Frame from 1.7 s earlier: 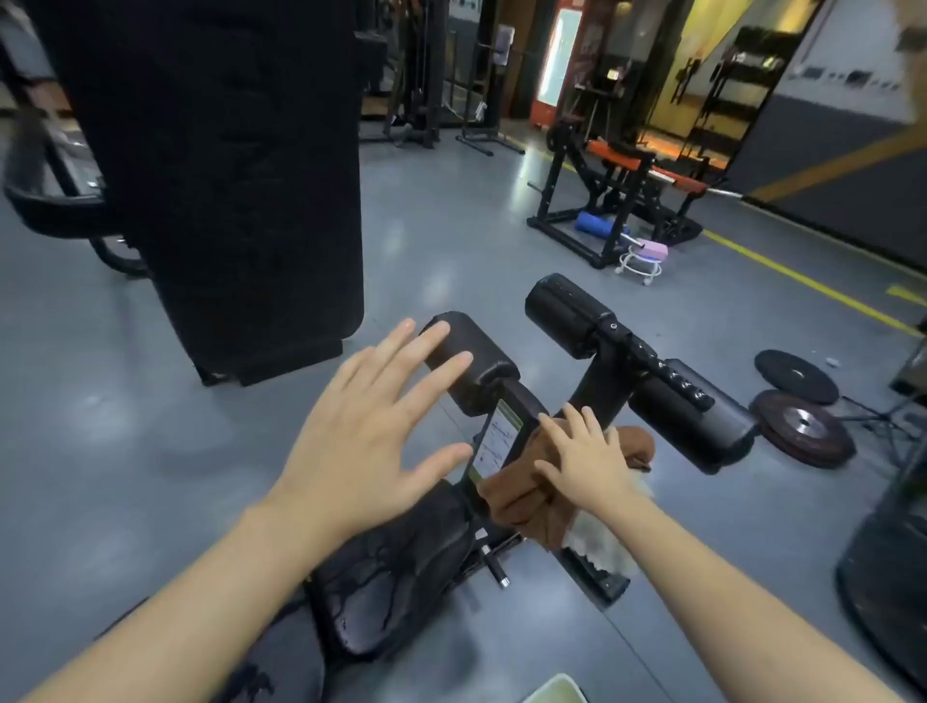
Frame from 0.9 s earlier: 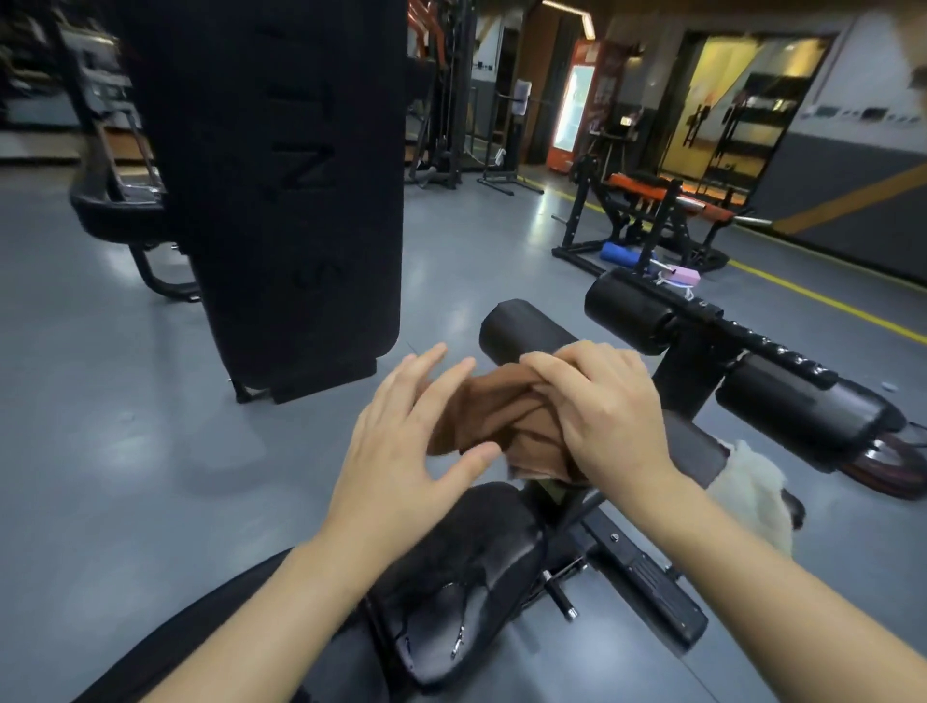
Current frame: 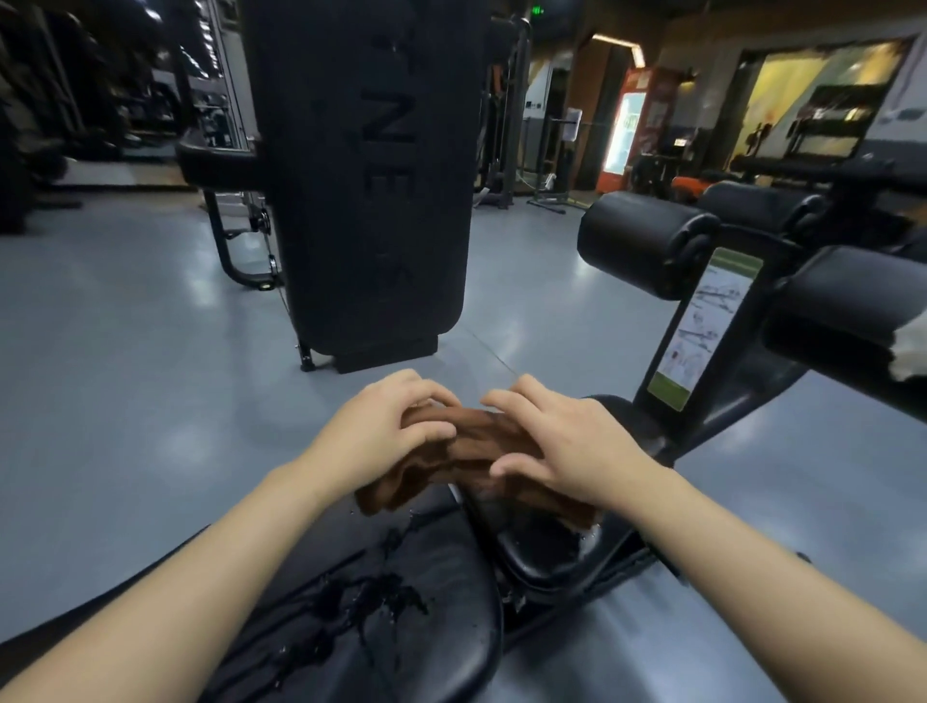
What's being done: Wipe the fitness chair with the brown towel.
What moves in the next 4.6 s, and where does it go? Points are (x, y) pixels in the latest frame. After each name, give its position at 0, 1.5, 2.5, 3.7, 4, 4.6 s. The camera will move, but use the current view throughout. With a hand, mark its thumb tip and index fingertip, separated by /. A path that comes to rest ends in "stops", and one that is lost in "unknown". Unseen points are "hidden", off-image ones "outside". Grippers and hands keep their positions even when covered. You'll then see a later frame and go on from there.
brown towel: (475, 457) (570, 505) (549, 532) (548, 531) (608, 476) (499, 522)
left hand: (453, 425)/(456, 408) (516, 489)/(520, 484) (492, 557)/(491, 527) (520, 673)/(516, 638) (514, 679)/(513, 643) (511, 679)/(512, 645)
right hand: (487, 461)/(489, 402) (602, 457)/(594, 456) (550, 552)/(537, 494) (521, 504)/(498, 471) (581, 438)/(573, 412) (457, 480)/(448, 452)

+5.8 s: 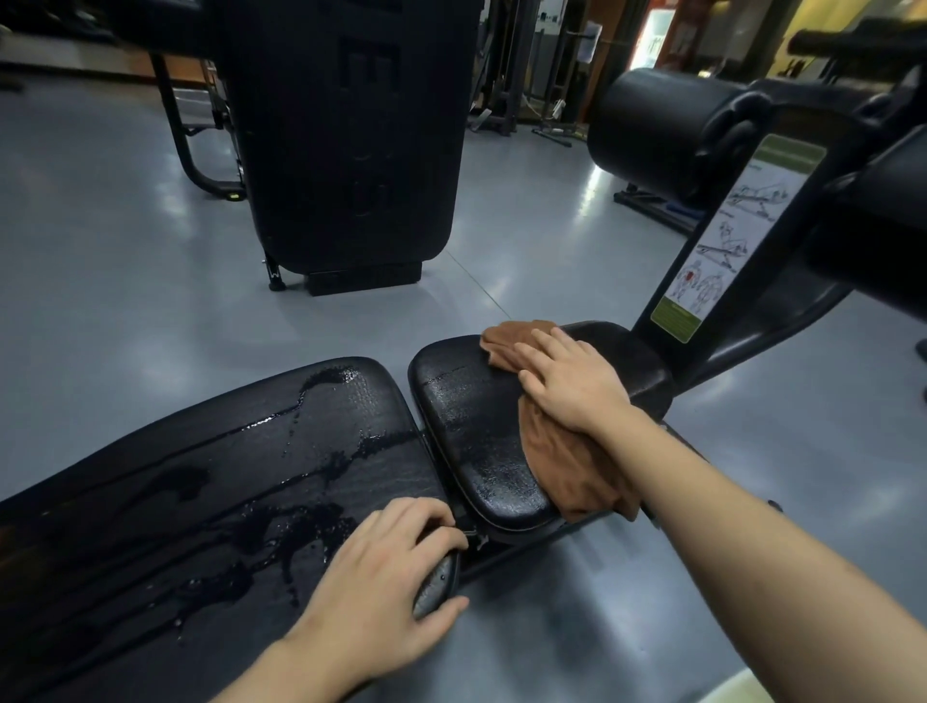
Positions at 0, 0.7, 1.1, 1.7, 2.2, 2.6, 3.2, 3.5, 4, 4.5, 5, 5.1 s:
brown towel: (553, 420) (559, 420) (606, 401) (461, 437) (559, 435) (546, 453) (494, 476) (557, 457) (583, 419) (509, 468) (481, 478) (487, 483)
left hand: (467, 617)/(462, 556) (457, 585)/(451, 534) stops
right hand: (523, 367)/(519, 338) (532, 372)/(523, 343) (589, 351)/(588, 326) (409, 392)/(402, 367) (554, 399)/(546, 370) (545, 451)/(540, 415) (471, 553)/(485, 464) (605, 492)/(548, 429) (620, 464)/(572, 394) (565, 551)/(515, 446) (488, 560)/(466, 457) (513, 567)/(475, 460)

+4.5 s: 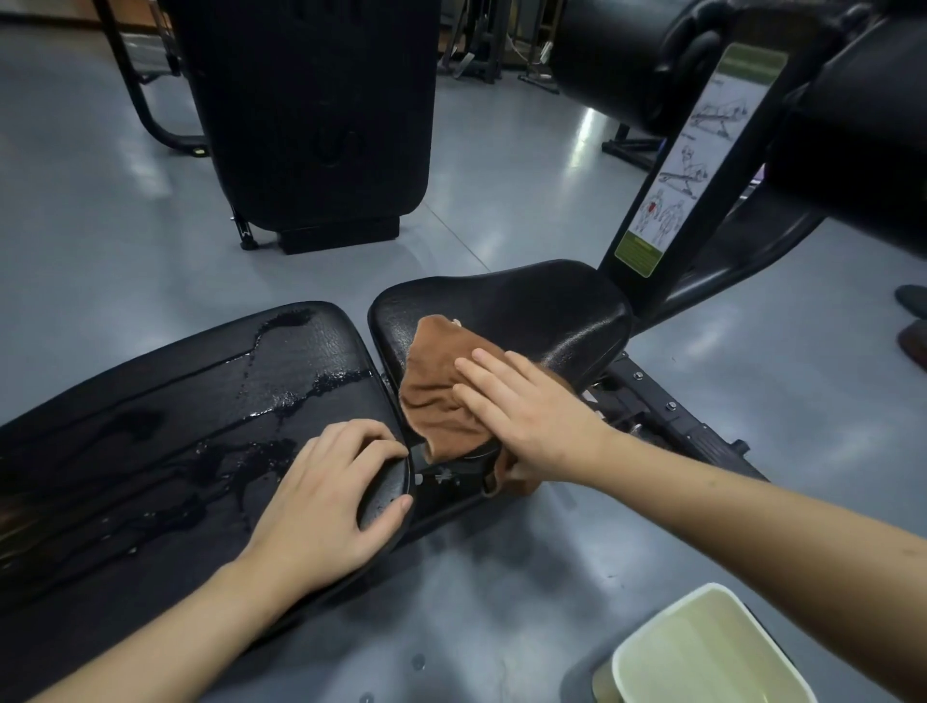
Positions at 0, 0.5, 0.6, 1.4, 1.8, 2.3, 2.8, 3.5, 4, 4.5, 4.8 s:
brown towel: (466, 403) (438, 412) (443, 416) (568, 332) (486, 388) (440, 406) (449, 390) (450, 394) (456, 428) (459, 427) (452, 400)
right hand: (521, 478)/(471, 381) (445, 489)/(422, 392) (470, 494)/(431, 395) (586, 388)/(553, 298) (503, 478)/(476, 367) (414, 445)/(407, 368) (390, 374)/(379, 347) (397, 384)/(394, 371) (459, 459)/(429, 440) (426, 427)/(411, 407) (399, 383)/(389, 364)

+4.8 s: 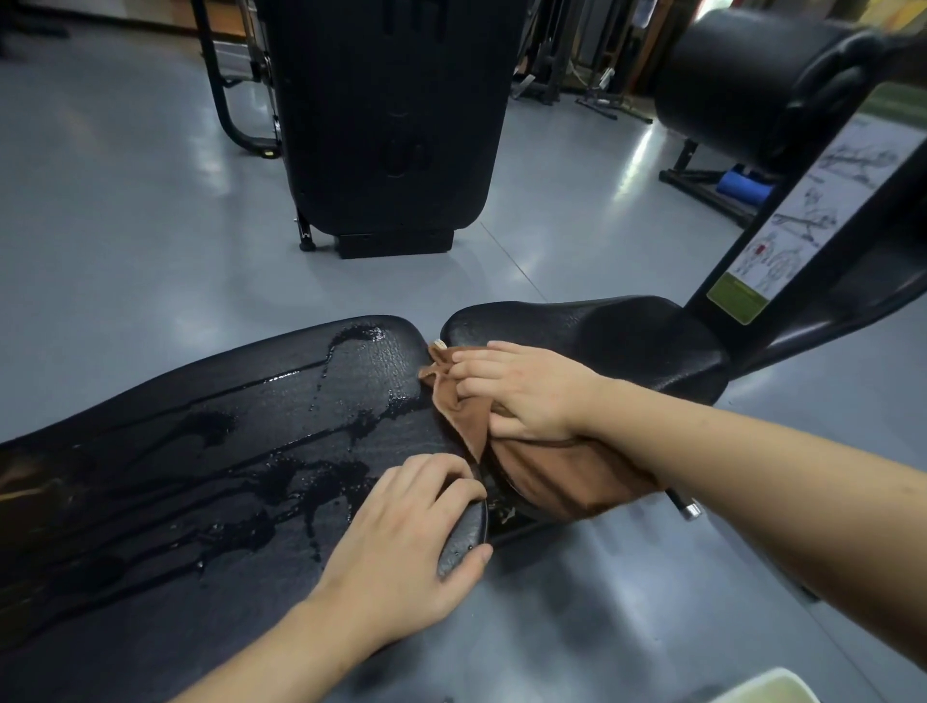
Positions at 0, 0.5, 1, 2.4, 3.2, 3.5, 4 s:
brown towel: (529, 438) (485, 375) (541, 352) (492, 369) (611, 359) (641, 358) (619, 402)
left hand: (486, 554)/(479, 503) (488, 563)/(483, 504) (485, 573)/(485, 511) (491, 569)/(486, 512) (487, 575)/(486, 514) (486, 577)/(486, 515) (486, 561)/(482, 507)
right hand: (476, 414)/(463, 391) (434, 339)/(439, 321) (489, 309)/(503, 301) (433, 337)/(450, 317) (557, 303)/(574, 301) (605, 297)/(628, 293) (581, 373)/(594, 330)

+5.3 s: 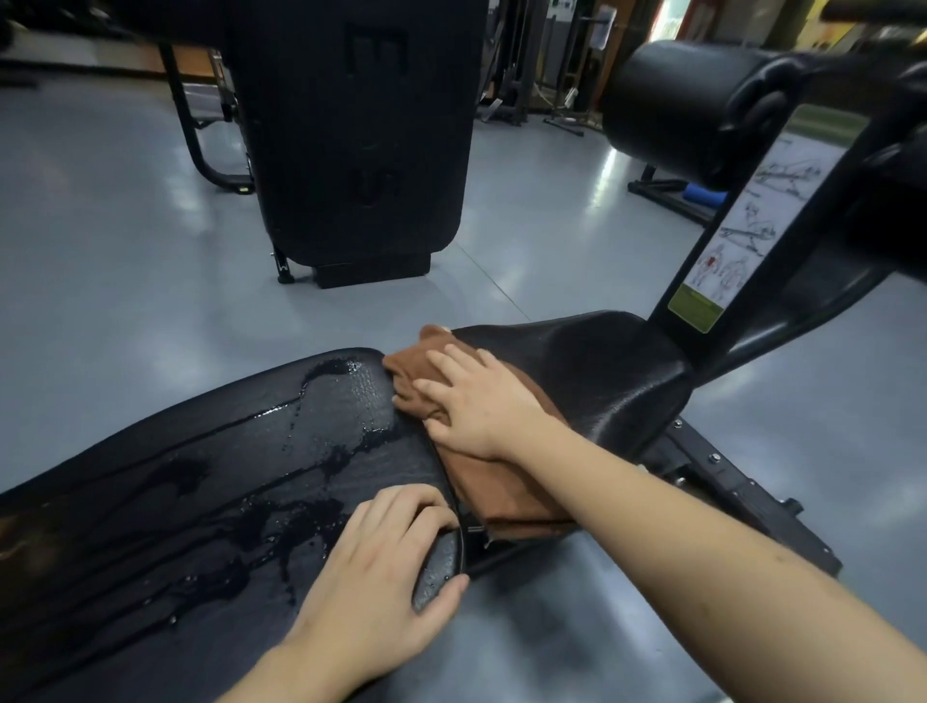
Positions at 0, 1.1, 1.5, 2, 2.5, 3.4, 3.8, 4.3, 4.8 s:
brown towel: (481, 438) (631, 400) (625, 387) (516, 414) (413, 431) (343, 579) (342, 594) (357, 552) (355, 421)
left hand: (462, 590)/(453, 538) (465, 590)/(456, 536) (468, 591)/(458, 540) (467, 592)/(454, 539) (440, 666)/(449, 600) outside outside outside outside
right hand: (426, 419)/(418, 380) (603, 352)/(609, 321) (593, 327)/(594, 305) (479, 345)/(467, 332) (344, 403)/(336, 374) (262, 621)/(264, 561) (302, 662)/(267, 601) (286, 579)/(269, 517) (280, 409)/(294, 369)

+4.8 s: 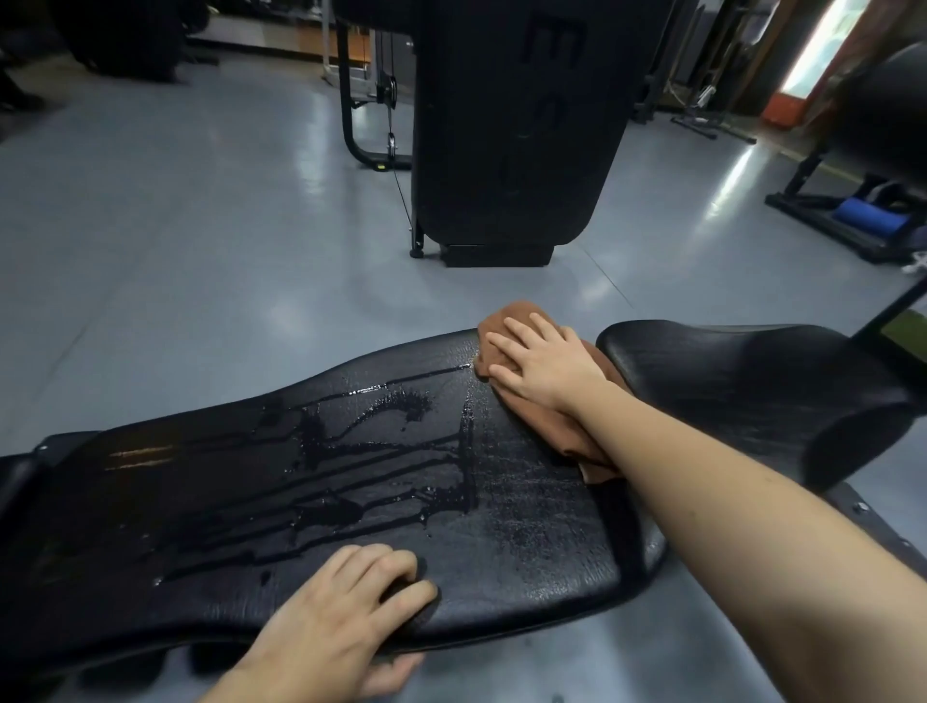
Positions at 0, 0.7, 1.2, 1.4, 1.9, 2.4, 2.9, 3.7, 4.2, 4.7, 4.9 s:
brown towel: (547, 388) (536, 547) (510, 426) (490, 397) (466, 493) (564, 499) (525, 408) (545, 554) (593, 524) (574, 532) (517, 541)
left hand: (421, 663)/(428, 590) (420, 662)/(429, 586) (421, 664)/(430, 588) (425, 652)/(429, 587) (417, 661)/(425, 587) (419, 661)/(427, 586) (422, 657)/(425, 587) (417, 649)/(405, 584) (420, 644)/(407, 582) (416, 650)/(406, 583) (416, 650)/(398, 581)
right hand: (492, 365)/(491, 333) (477, 581)/(445, 522) (449, 418)/(443, 374) (430, 374)/(432, 338) (402, 511)/(385, 460) (502, 504)/(486, 446) (459, 389)/(465, 347) (514, 667)/(477, 529) (603, 612)/(550, 503) (558, 635)/(521, 513) (464, 655)/(450, 518)

